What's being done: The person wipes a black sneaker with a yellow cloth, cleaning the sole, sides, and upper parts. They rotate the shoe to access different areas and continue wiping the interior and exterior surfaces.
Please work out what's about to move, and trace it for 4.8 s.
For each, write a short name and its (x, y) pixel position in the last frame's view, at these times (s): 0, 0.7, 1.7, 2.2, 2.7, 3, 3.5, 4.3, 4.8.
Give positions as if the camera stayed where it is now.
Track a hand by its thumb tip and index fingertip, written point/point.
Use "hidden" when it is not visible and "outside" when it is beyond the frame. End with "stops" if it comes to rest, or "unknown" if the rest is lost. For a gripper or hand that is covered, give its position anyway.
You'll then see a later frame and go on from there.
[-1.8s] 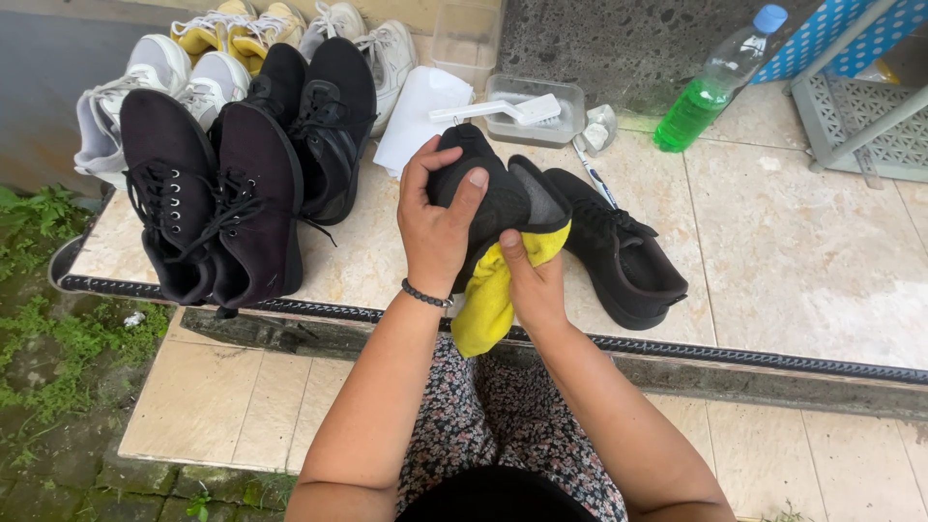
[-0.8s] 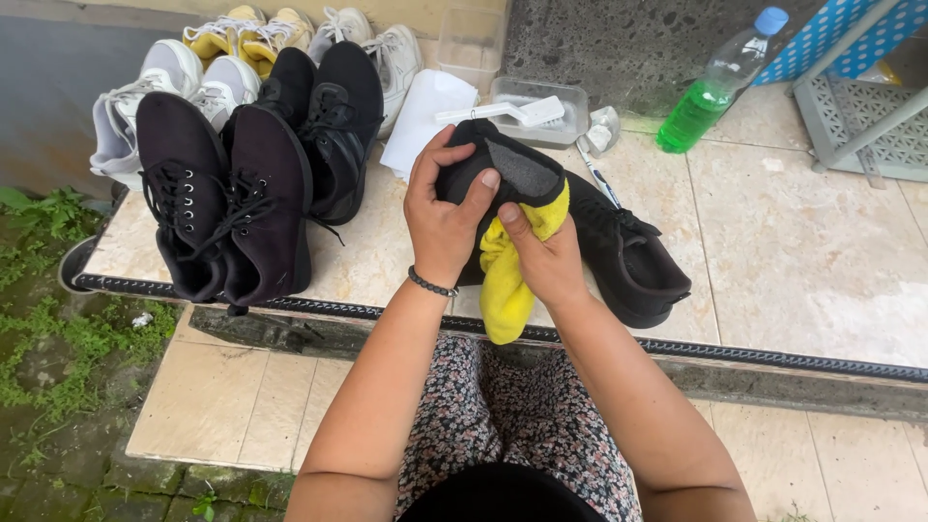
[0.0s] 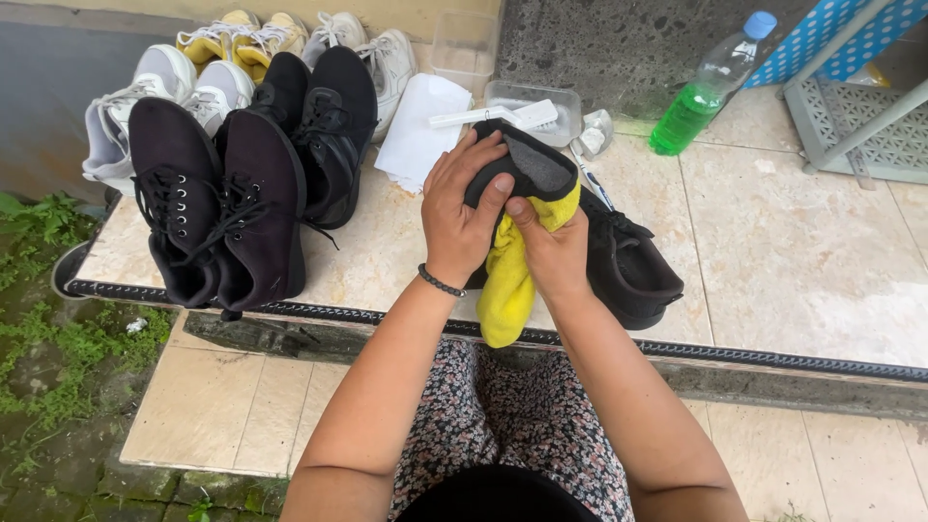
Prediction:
black sneaker: (490, 180) (501, 172) (498, 181) (497, 189) (501, 195) (514, 196) (493, 180) (491, 195) (517, 193)
yellow and gray cloth: (516, 246) (515, 250) (503, 262) (500, 282) (498, 309) (547, 259) (521, 236) (496, 300) (533, 261)
left hand: (514, 174)/(510, 145) (504, 172)/(505, 149) (491, 162)/(488, 139) (484, 161)/(480, 138) (496, 163)/(492, 136) (513, 178)/(510, 147) (500, 175)/(500, 148) (477, 161)/(473, 138) (520, 194)/(514, 166)
right hand: (511, 204)/(519, 180) (515, 209)/(517, 179) (499, 226)/(504, 197) (490, 260)/(491, 240) (502, 287)/(504, 279) (567, 216)/(552, 207) (515, 203)/(514, 168) (489, 285)/(496, 261) (539, 242)/(522, 235)

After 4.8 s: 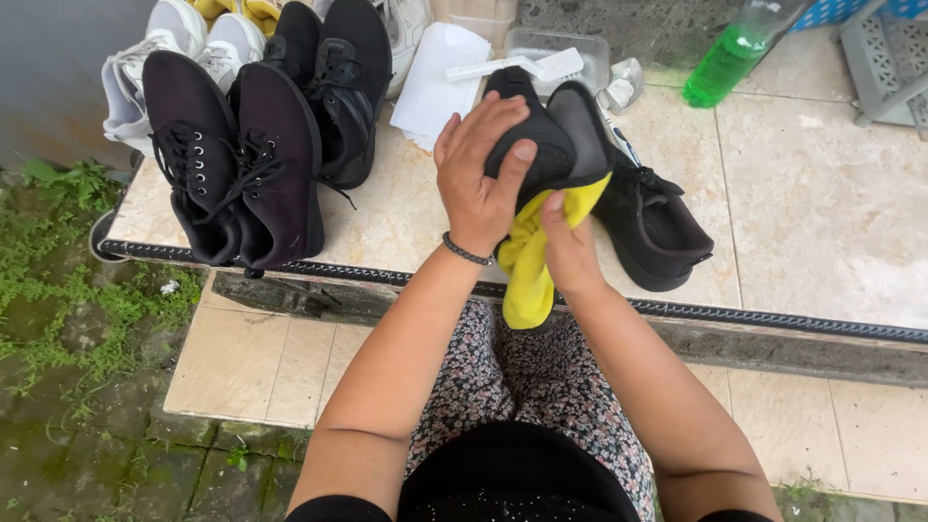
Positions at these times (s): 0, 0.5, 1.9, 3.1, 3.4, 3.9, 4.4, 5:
black sneaker: (531, 145) (474, 165) (483, 149) (487, 170) (486, 171) (495, 193) (509, 192) (514, 194)
yellow and gray cloth: (548, 220) (542, 229) (522, 238) (518, 245) (512, 255) (541, 250) (544, 250) (542, 260)
left hand: (534, 145)/(529, 116) (449, 140)/(449, 113) (501, 182)/(453, 128) (509, 206)/(439, 133) (507, 206)/(440, 136) (508, 237)/(459, 170) (514, 237)/(470, 166) (517, 234)/(485, 155)
right hand: (555, 200)/(537, 194) (551, 216)/(533, 217) (515, 238)/(502, 229) (553, 149)/(526, 148) (566, 152)/(534, 147) (544, 183)/(538, 160) (547, 201)/(547, 153) (540, 204)/(544, 161)

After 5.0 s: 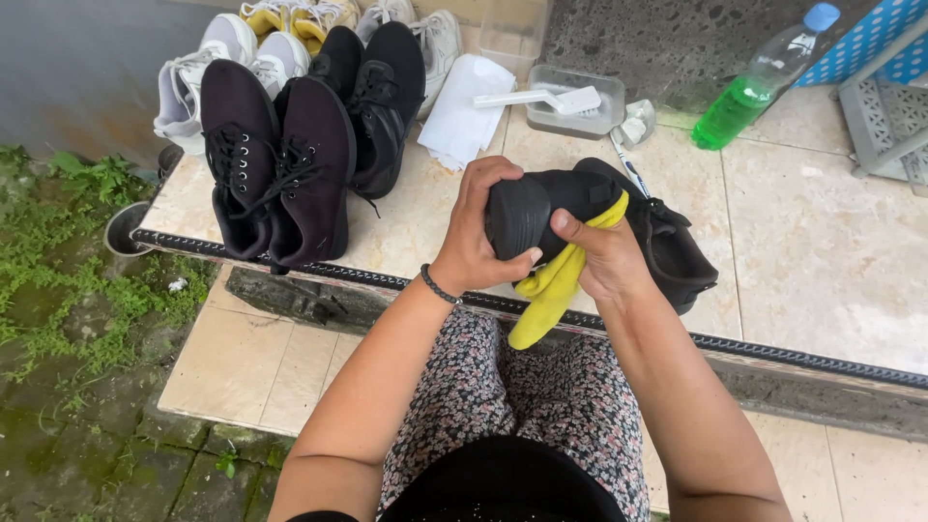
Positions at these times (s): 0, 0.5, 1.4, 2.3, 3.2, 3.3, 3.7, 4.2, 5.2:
black sneaker: (542, 210) (543, 188) (509, 156) (467, 153) (472, 168) (474, 172) (496, 173) (485, 172) (504, 195)
yellow and gray cloth: (558, 278) (599, 242) (517, 279) (540, 251) (540, 292) (541, 295) (547, 292) (559, 284) (592, 262)
left hand: (542, 248)/(520, 173) (546, 218)/(507, 157) (523, 145)/(460, 105) (495, 157)/(389, 148) (418, 165)/(391, 108) (418, 165)/(420, 125) (525, 202)/(483, 159) (468, 153)/(475, 148) (480, 160)/(506, 179)
right hand: (561, 225)/(566, 187) (649, 175)/(644, 164) (528, 248)/(516, 243) (543, 251)/(540, 230) (558, 227)/(544, 231) (558, 238)/(539, 234) (559, 238)/(572, 222) (557, 246)/(592, 184) (636, 210)/(626, 211)

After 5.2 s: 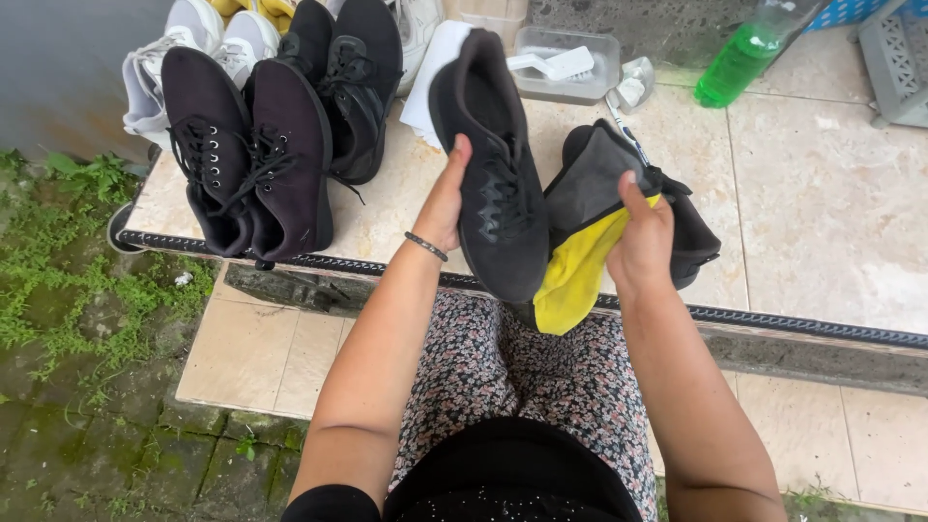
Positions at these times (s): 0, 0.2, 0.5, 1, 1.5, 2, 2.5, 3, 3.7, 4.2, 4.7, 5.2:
black sneaker: (490, 167) (518, 190) (515, 196) (505, 197) (532, 176) (529, 168) (525, 170) (528, 176) (517, 167) (514, 168) (516, 164) (526, 175)
yellow and gray cloth: (587, 232) (568, 241) (572, 263) (611, 257) (595, 200) (595, 192) (563, 172) (610, 188) (560, 180) (558, 228) (548, 246) (609, 191)
left hand: (460, 131)/(492, 149) (506, 162)/(491, 168) (532, 175)/(485, 164) (519, 198)/(478, 148) (547, 225)/(509, 132) (517, 186)/(496, 95) (515, 196)/(504, 101) (496, 203)/(488, 103) (520, 175)/(529, 166) (502, 166)/(499, 178) (506, 167)/(500, 183) (501, 152)/(487, 163)
right hand: (632, 174)/(621, 175) (519, 228)/(558, 183) (559, 224)/(576, 210) (648, 205)/(662, 197) (571, 158)/(572, 130) (637, 127)/(630, 117) (567, 168)/(544, 152) (681, 144)/(640, 125) (551, 215)/(549, 170) (565, 197)/(558, 191) (542, 211)/(543, 206) (684, 130)/(658, 124)

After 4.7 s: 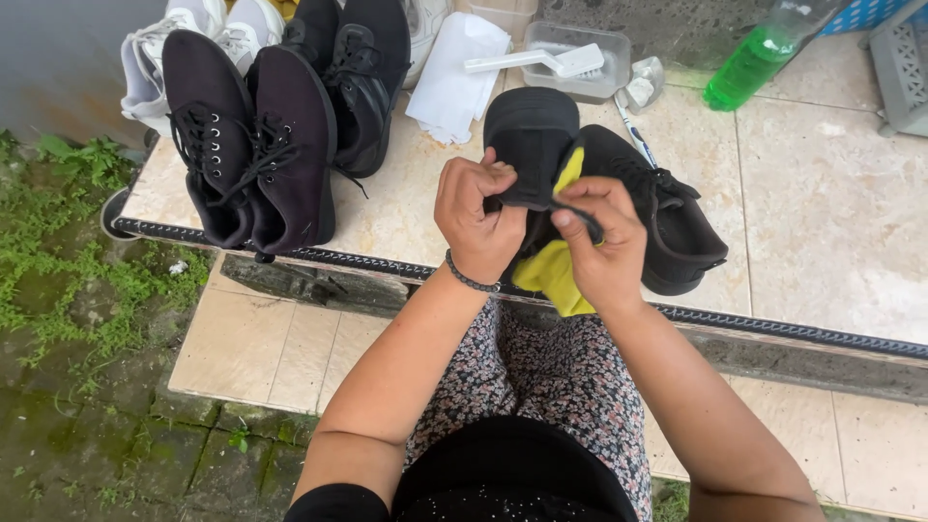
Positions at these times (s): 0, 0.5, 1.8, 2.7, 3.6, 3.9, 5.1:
black sneaker: (531, 162) (541, 174) (534, 169) (544, 175) (554, 164) (559, 165) (545, 178)
yellow and gray cloth: (558, 246) (624, 193) (564, 218) (568, 227) (580, 214) (580, 221) (620, 206)
left hand: (521, 165)/(514, 181) (516, 150)/(501, 160) (527, 174)/(516, 157) (522, 164)/(511, 162) (532, 170)/(524, 172) (537, 171)/(532, 174) (511, 151)/(513, 135)
right hand: (554, 211)/(555, 206) (704, 134)/(677, 127) (612, 111)/(592, 97) (642, 112)/(614, 88) (645, 123)/(625, 101) (609, 132)/(597, 110) (734, 100)/(739, 75)

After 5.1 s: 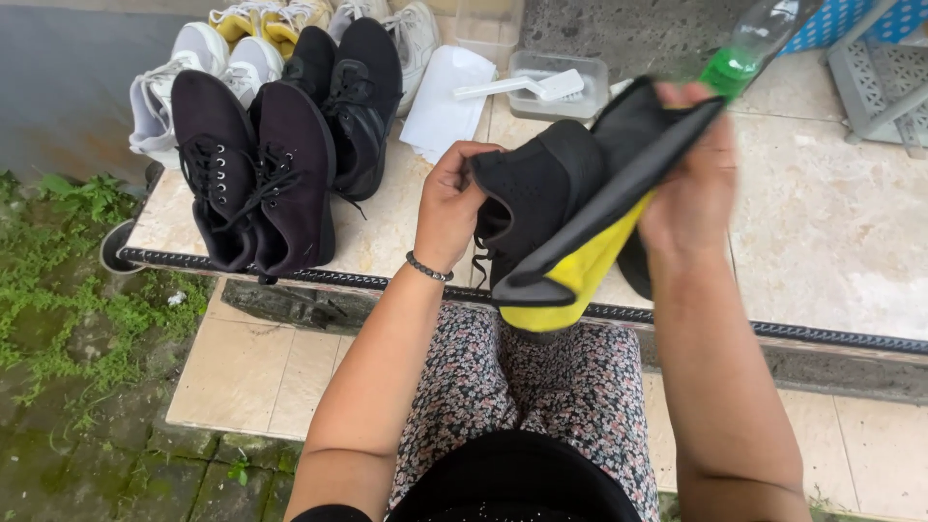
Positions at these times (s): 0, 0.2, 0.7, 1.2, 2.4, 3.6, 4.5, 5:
black sneaker: (531, 196) (527, 201) (519, 197) (519, 204) (496, 269) (484, 232) (498, 234) (501, 221)
yellow and gray cloth: (602, 218) (662, 164) (558, 239) (576, 239) (535, 276) (534, 278) (543, 241) (563, 238)
left hand: (498, 172)/(500, 157) (492, 158)/(492, 145) (480, 123)/(509, 137) (508, 142)/(519, 119) (495, 233)/(502, 202) (444, 218)/(440, 188) (507, 289)/(506, 280) (507, 291)/(501, 294)
right hand: (695, 118)/(697, 96) (807, 61)/(764, 32) (587, 168)/(562, 145) (619, 158)/(586, 180) (510, 258)/(513, 240) (547, 236)/(534, 235) (516, 189)/(510, 176) (592, 178)/(580, 174)

